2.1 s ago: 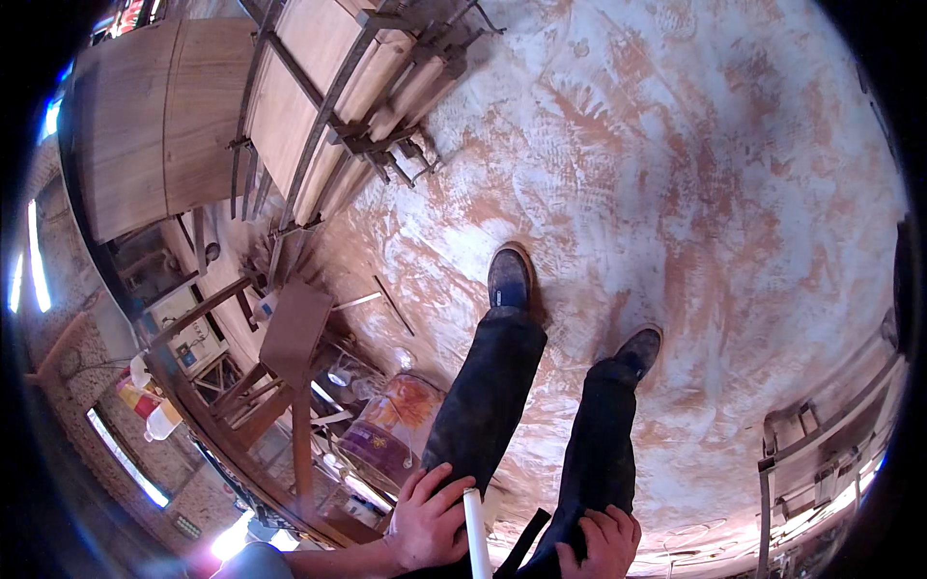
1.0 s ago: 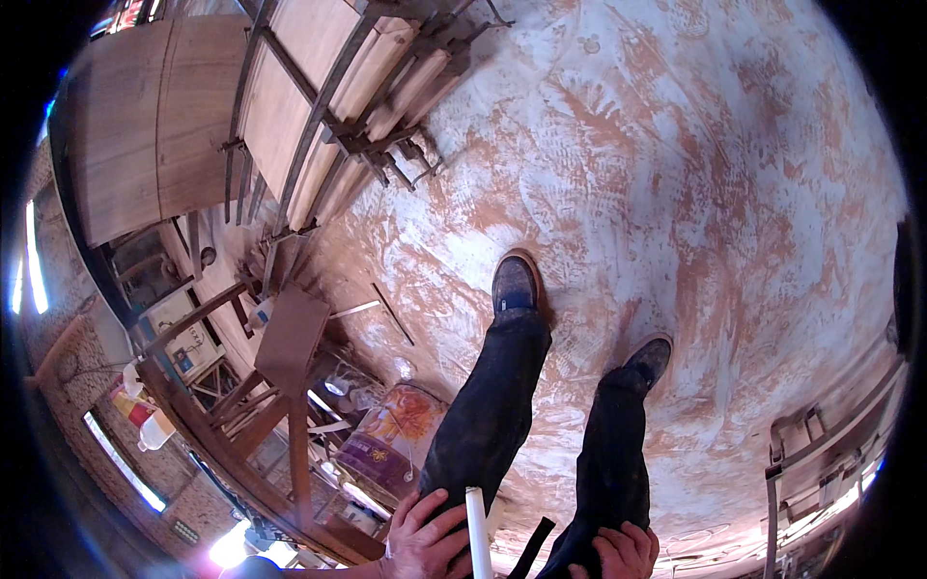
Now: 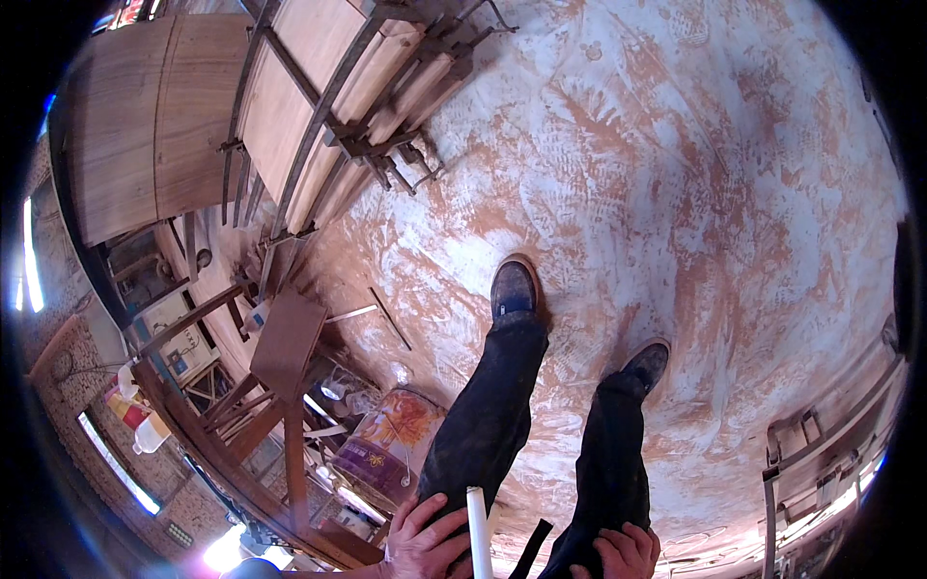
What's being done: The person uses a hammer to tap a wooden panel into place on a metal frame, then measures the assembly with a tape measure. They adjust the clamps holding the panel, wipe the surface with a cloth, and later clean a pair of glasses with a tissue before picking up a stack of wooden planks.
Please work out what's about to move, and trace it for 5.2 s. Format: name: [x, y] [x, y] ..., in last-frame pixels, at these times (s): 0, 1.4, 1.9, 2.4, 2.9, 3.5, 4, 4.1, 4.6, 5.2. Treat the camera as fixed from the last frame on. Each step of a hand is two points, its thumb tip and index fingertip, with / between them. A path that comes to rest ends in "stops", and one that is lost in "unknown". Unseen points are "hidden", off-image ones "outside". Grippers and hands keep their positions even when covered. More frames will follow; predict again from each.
left hand: [472, 552]/[476, 538] [468, 542]/[471, 523] [478, 539]/[480, 521] [480, 516]/[463, 476] [435, 484]/[424, 439] outside outside outside outside outside
right hand: [578, 570]/[601, 539] [588, 537]/[609, 520] [595, 536]/[614, 521] [593, 527]/[620, 507] [544, 575]/[546, 561] outside/[470, 569] outside outside/[459, 577] outside outside

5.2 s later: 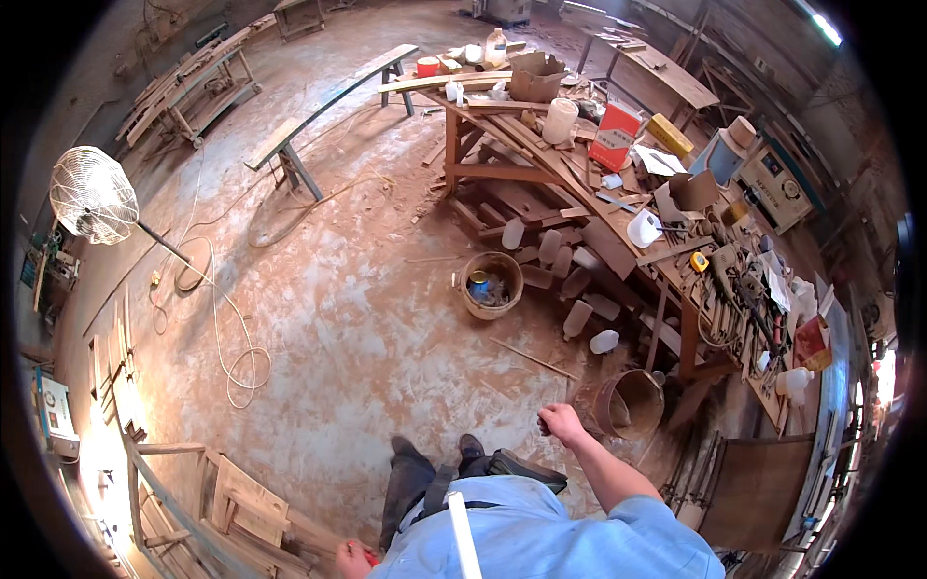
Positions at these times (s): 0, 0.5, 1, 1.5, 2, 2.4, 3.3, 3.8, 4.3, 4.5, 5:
red cigarette lighter: [371, 559] [268, 328] [242, 134] [271, 61] [291, 35] hidden hidden hidden hidden hidden hidden
left hand: [353, 538]/[362, 542] [280, 330]/[278, 325] [259, 134]/[253, 117] [282, 61]/[278, 53] [299, 34]/[296, 31] [305, 102]/[302, 107] [359, 61]/[361, 66] [417, 18]/[417, 20] outside outside [564, 19]/[566, 24]
right hand: [537, 409]/[537, 420] [459, 318]/[457, 330] [444, 267]/[443, 278] [398, 153]/[399, 161] [365, 123]/[364, 129] [365, 81]/[365, 86] [408, 52]/[409, 55] [455, 28]/[455, 32] [524, 60]/[524, 66] [528, 55]/[523, 58] [555, 73]/[555, 81]

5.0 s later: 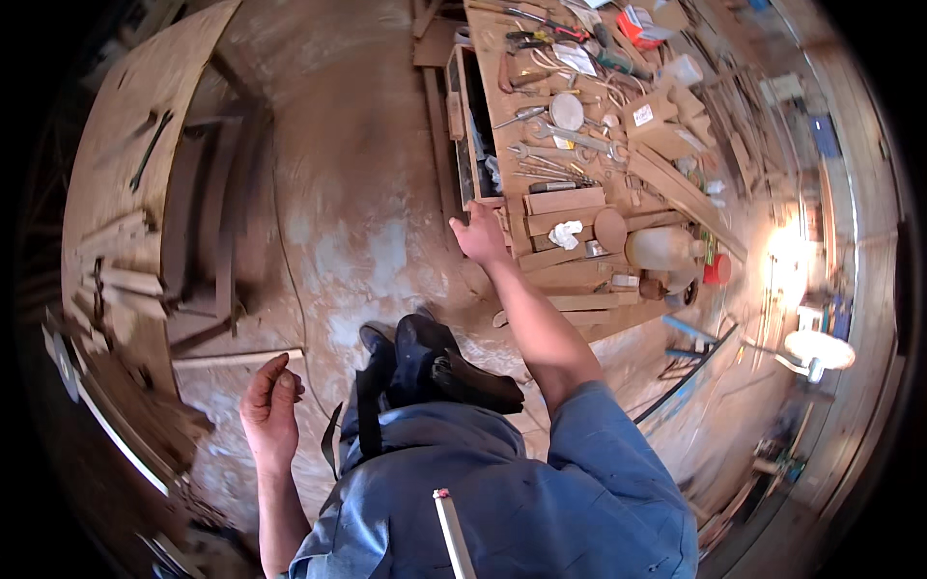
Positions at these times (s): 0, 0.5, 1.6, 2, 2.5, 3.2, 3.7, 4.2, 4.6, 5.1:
wooden workbench drawer: [472, 127] [458, 120] [439, 123] stops
translucent plastic bag: [491, 169] [491, 169] [453, 193] [447, 181] [440, 160] [438, 167] [436, 164] [442, 163] [444, 137] [439, 133]
left hand: [288, 375]/[286, 356] [248, 196]/[253, 195] [453, 148]/[459, 145] [460, 145]/[456, 147] [424, 115]/[425, 120] [411, 127]/[418, 131] [413, 122]/[418, 126] [441, 118]/[465, 108] [461, 172]/[480, 173] [462, 172]/[461, 172]
right hand: [452, 221]/[471, 201] [458, 179]/[466, 183] [428, 162]/[439, 162] [456, 180]/[475, 179] [470, 182]/[475, 184] [468, 190]/[470, 192] [476, 186]/[479, 189] [474, 196]/[474, 197] [465, 194]/[468, 189] [473, 202]/[477, 208]

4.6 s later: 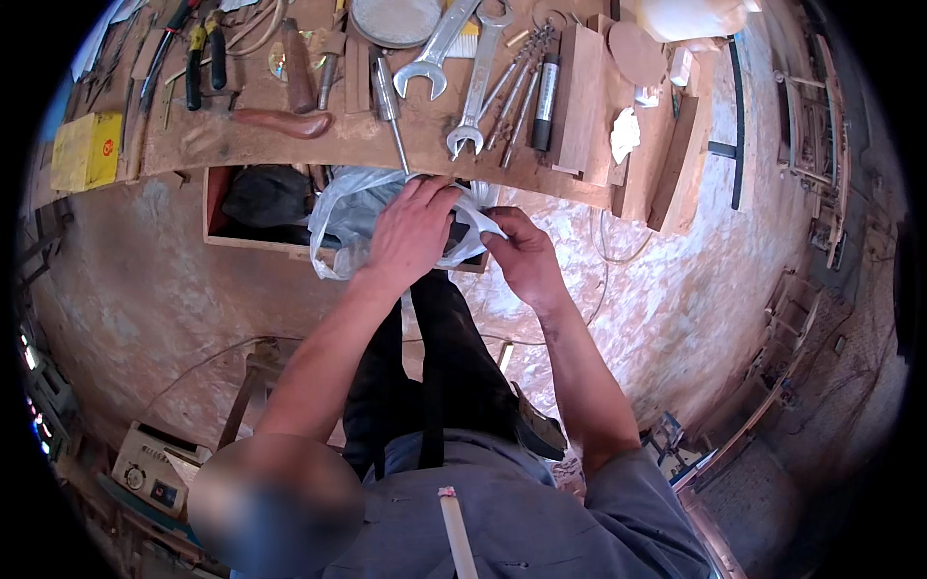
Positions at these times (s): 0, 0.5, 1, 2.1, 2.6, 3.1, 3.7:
translucent plastic bag: [369, 214] [361, 218] [358, 219] [369, 224] [399, 227] [445, 213] [446, 220]
white tissue: hidden [483, 217] [489, 216] [465, 263] hidden hidden [415, 328]
left hand: [446, 218]/[455, 189] [443, 214]/[439, 211] [459, 242]/[450, 214] [463, 210]/[450, 212] [335, 247]/[307, 210] [436, 227]/[447, 212] [432, 256]/[435, 227]
right hand: [488, 230]/[480, 220] [502, 222]/[505, 209] [518, 209]/[495, 198] [475, 244]/[457, 267] [479, 241]/[487, 220] [434, 254]/[432, 248] [419, 267]/[400, 281]

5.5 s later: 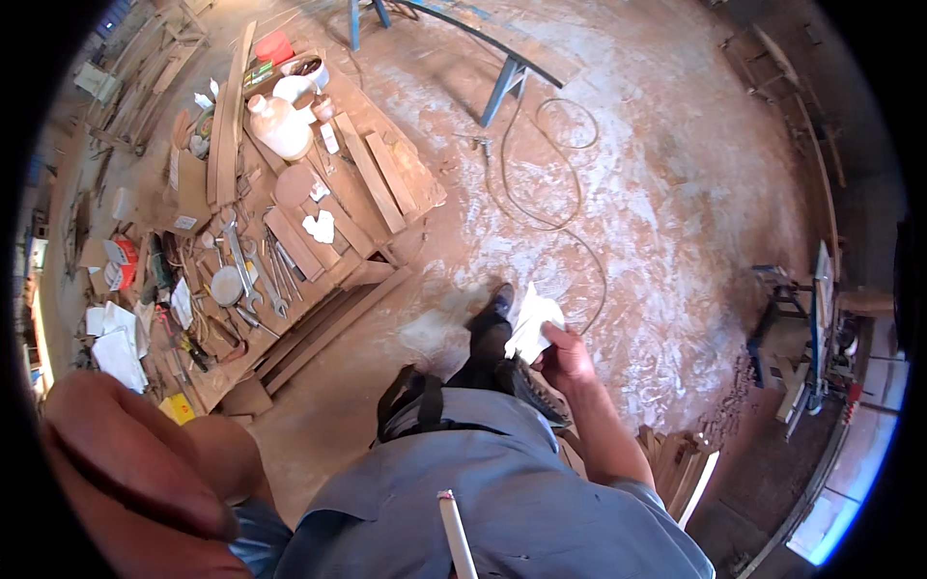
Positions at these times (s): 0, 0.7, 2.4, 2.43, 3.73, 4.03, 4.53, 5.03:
white tissue: [533, 324] [613, 143] [697, 58] [695, 55] outside outside outside outside
thin-framed eyeglasses: hidden [577, 53] [703, 49] [702, 48] outside outside outside outside
right hand: [545, 323]/[535, 320] [621, 152]/[614, 153] [696, 54]/[687, 48] [694, 52]/[685, 46] outside outside outside outside

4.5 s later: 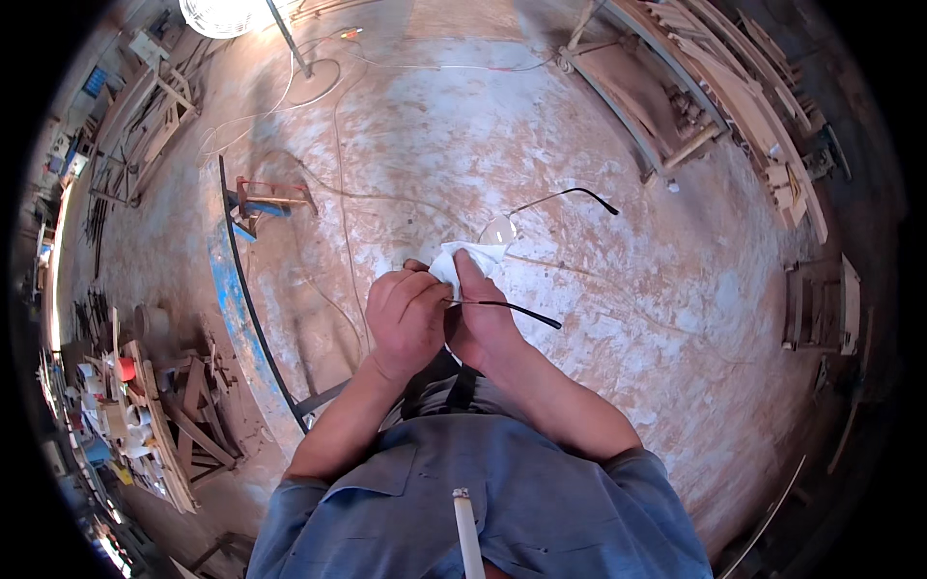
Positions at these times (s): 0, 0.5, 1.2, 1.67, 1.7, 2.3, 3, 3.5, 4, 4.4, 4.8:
white tissue: [463, 265] [401, 251] [443, 279] [432, 308] [436, 304] [446, 307] [426, 300] [465, 313] [400, 258] [309, 189] [277, 145]
thin-framed eyeglasses: [479, 249] [438, 233] [453, 251] [427, 249] [428, 252] [415, 239] [428, 251] [456, 256] [361, 227] [284, 176] [268, 118]
left hand: [442, 295]/[447, 288] [421, 299]/[424, 282] [426, 309]/[425, 299] [422, 328]/[420, 317] [424, 329]/[422, 318] [396, 306]/[395, 297] [418, 316]/[422, 306] [420, 313]/[417, 308] [340, 264]/[336, 255] [273, 201]/[268, 195] [268, 141]/[264, 131]
right hand: [459, 254]/[430, 261] [426, 249]/[405, 255] [443, 262]/[414, 279] [418, 300]/[412, 306] [420, 298]/[415, 308] [454, 275]/[430, 289] [419, 281]/[404, 286] [447, 309]/[438, 305] [399, 268]/[392, 266] [315, 177]/[303, 187] [273, 132]/[268, 142]

